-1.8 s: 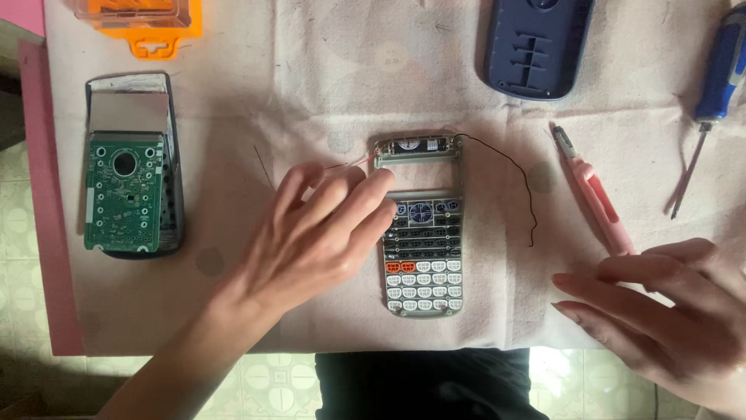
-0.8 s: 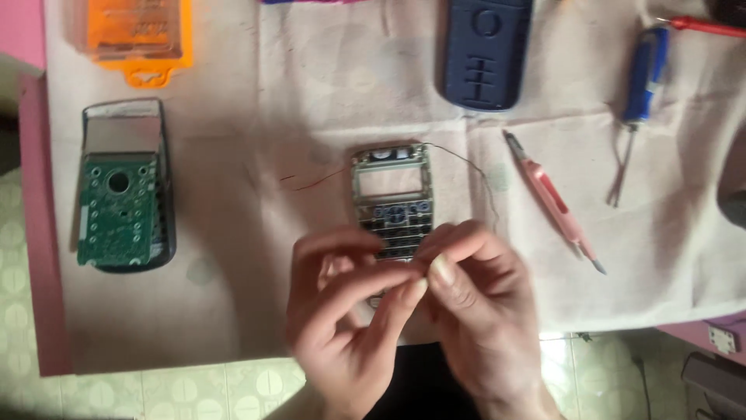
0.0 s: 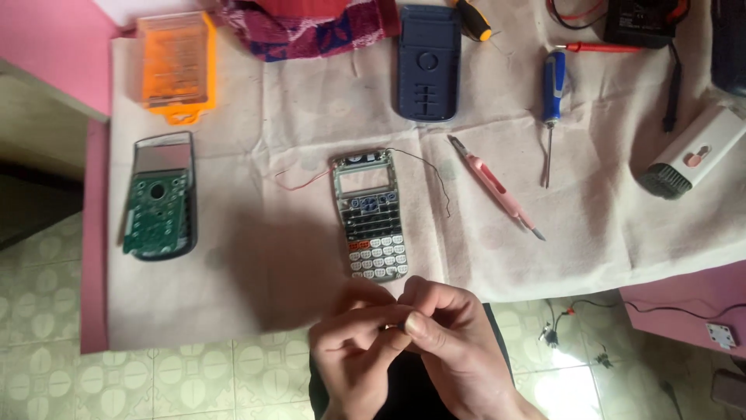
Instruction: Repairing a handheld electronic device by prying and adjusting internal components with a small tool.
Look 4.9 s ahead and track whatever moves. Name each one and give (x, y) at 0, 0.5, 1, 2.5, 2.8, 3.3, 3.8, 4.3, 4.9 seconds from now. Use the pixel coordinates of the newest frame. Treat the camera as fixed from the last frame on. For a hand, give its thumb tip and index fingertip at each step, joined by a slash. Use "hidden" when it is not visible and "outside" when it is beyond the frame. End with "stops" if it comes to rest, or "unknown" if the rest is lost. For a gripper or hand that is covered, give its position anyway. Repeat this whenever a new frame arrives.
pink double-ended pry tool: (497, 188) (490, 167) (456, 260) (461, 310) (492, 296) (445, 310) (456, 317) (436, 281) (414, 233)
small blue key: (403, 328) (336, 375) (342, 314) (317, 258) (332, 254) (335, 239) (337, 225) (340, 212) (340, 191)
left hand: (408, 326)/(407, 307) (334, 384)/(331, 377) (338, 329)/(338, 295) (303, 253)/(315, 259) (319, 241)/(343, 251) (355, 290)/(354, 279) (348, 267)/(352, 253) (322, 221)/(324, 210) (317, 199)/(314, 186)
right hand: (409, 317)/(417, 339) (496, 195)/(523, 183) (454, 326)/(430, 318) (418, 314)/(410, 306) (396, 293)/(405, 256) (340, 277)/(333, 273) (351, 270)/(346, 262) (342, 216)/(341, 201) (340, 196)/(343, 182)

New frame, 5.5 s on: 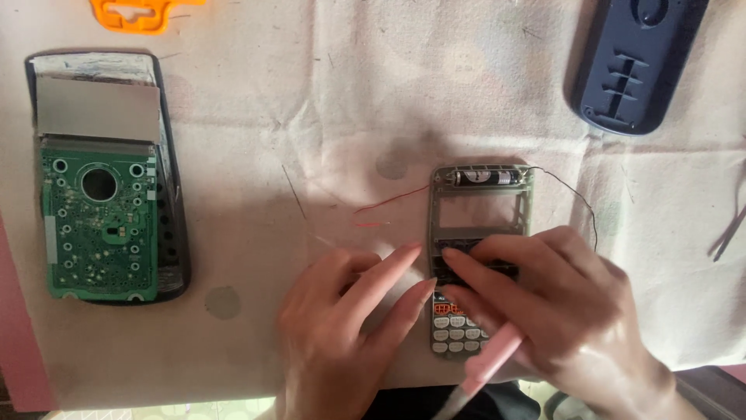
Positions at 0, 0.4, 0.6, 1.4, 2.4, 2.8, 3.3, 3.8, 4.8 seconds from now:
pink double-ended pry tool: (499, 348) (469, 343) (547, 330) (502, 306) (502, 292) (617, 277) outside outside outside
small blue key: hidden hidden hidden hidden hidden (551, 239) (614, 208) (636, 269) (567, 342)
left hand: (425, 276)/(413, 249) (424, 277)/(419, 253) (431, 277)/(435, 257) (444, 271)/(446, 250) (446, 273)/(447, 251) (479, 376)/(439, 285) (480, 359)/(452, 296) (493, 328)/(439, 249) outside/(623, 403)
right hand: (449, 286)/(452, 251) (443, 286)/(446, 253) (505, 257)/(510, 245) (467, 252)/(479, 244) (503, 253)/(492, 231) (572, 258)/(579, 230) (661, 241)/(651, 231) (664, 341)/(660, 303) outside/(648, 356)

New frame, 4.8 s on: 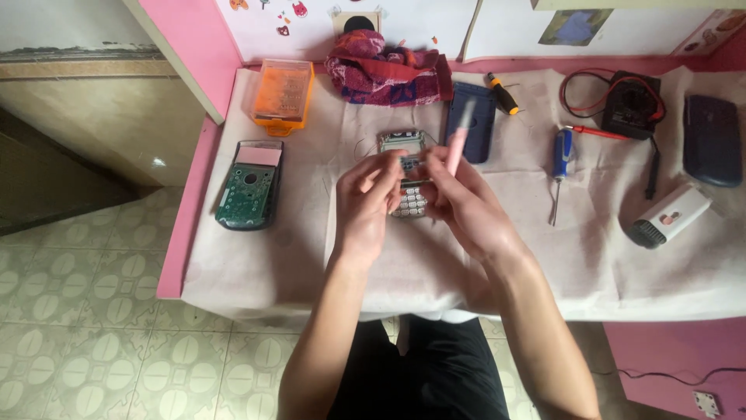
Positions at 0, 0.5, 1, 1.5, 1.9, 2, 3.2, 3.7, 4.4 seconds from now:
pink double-ended pry tool: (455, 154) (417, 164) (406, 183) (455, 198) (451, 203) (441, 205) (520, 219) stops
small blue key: (395, 148) (377, 147) (362, 139) (406, 156) hidden hidden hidden (447, 227) (444, 222)
left hand: (398, 163)/(403, 149) (372, 145)/(385, 132) (366, 149)/(362, 135) (405, 159)/(413, 148) (429, 164)/(435, 153) (416, 162)/(421, 156) (451, 235)/(454, 224) (442, 226)/(454, 233) (438, 224)/(443, 218)
right hand: (427, 157)/(421, 155) (412, 155)/(387, 145) (387, 167)/(372, 159) (452, 184)/(441, 165) (447, 199)/(454, 165) (440, 206)/(440, 176) (485, 234)/(482, 217) (451, 232)/(458, 216) (454, 230)/(452, 216)

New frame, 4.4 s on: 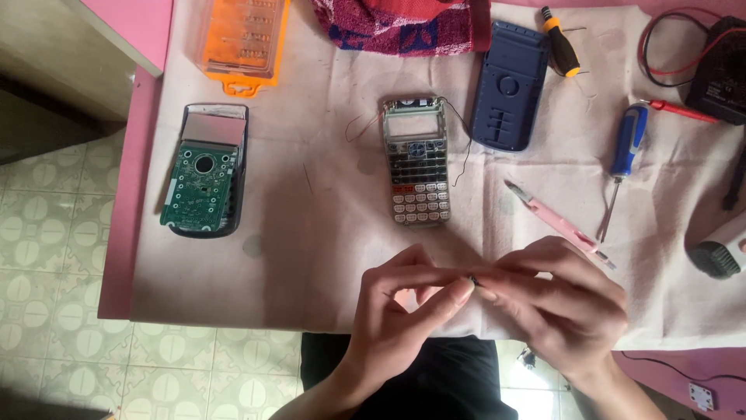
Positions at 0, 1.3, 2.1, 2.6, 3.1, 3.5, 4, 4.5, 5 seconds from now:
small blue key: (473, 281) (424, 149) (401, 150) hidden hidden hidden hidden hidden (401, 151)
left hand: (465, 288)/(473, 274) (387, 175)/(384, 151) (391, 172)/(386, 148) (393, 175)/(384, 152) (391, 172)/(382, 151) (369, 177)/(374, 163) (393, 173)/(385, 152) (405, 177)/(396, 150) (382, 152)/(389, 134)
right hand: (487, 292)/(486, 273) (427, 155)/(422, 142) (407, 151)/(400, 140) (401, 169)/(398, 146) (387, 183)/(396, 146) (363, 178)/(411, 162) (425, 175)/(439, 158) (431, 156)/(423, 142) (415, 151)/(424, 144)

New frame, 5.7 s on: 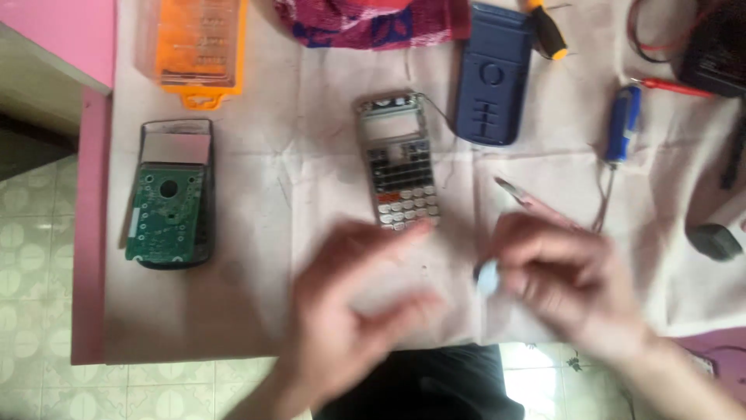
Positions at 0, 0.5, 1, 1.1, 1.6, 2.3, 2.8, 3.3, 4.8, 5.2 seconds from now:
pink double-ended pry tool: (550, 213) (550, 213) (564, 230) (556, 268) (479, 351) (473, 343) (581, 218) stops
large round blue navigation button: (487, 276) (488, 340) (445, 306) (447, 294) (445, 309) (427, 285) (438, 317) (471, 326) (458, 225) (407, 150)
left hand: (440, 298)/(418, 225) (500, 363)/(495, 318) (452, 318)/(457, 287) (457, 301)/(459, 273) (449, 331)/(453, 288) (422, 310)/(442, 275) (415, 331)/(467, 325) (454, 327)/(486, 322) (444, 268)/(428, 216) (375, 214)/(355, 179)
right hand: (507, 280)/(506, 278) (515, 348)/(503, 364) (578, 249)/(580, 226) (565, 310)/(578, 264) (491, 400)/(498, 363) (492, 393)/(482, 338) (560, 257)/(601, 214) (484, 353)/(500, 320) (468, 240)/(472, 218) (405, 155)/(406, 136)

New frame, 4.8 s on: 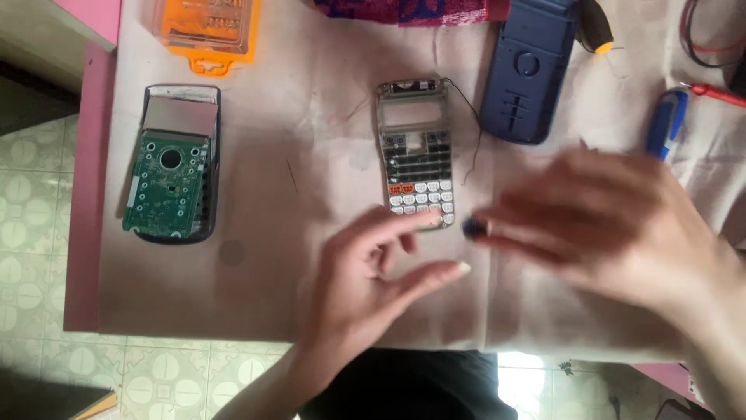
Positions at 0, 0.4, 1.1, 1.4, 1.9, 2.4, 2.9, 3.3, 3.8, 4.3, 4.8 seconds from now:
large round blue navigation button: (473, 228) (424, 140) stops
small blue key: (431, 139) hidden hidden hidden hidden hidden hidden (436, 140) (437, 138) (436, 138) (469, 228)
left hand: (454, 275)/(442, 216) (385, 209)/(366, 168) (388, 206)/(375, 171) (386, 206)/(376, 174) (385, 206)/(375, 174) (384, 205)/(374, 177) (383, 208)/(374, 177) (383, 209)/(373, 177) (381, 207)/(369, 176) (382, 208)/(372, 179) (433, 256)/(413, 220)
right hand: (482, 246)/(490, 223) (422, 145)/(425, 124) (425, 152)/(421, 123) (426, 169)/(419, 133) (449, 133)/(435, 123) (437, 138)/(440, 132) (433, 129)/(443, 131) (435, 136)/(437, 136) (436, 139)/(437, 137) (434, 134)/(439, 133) (476, 234)/(473, 227)

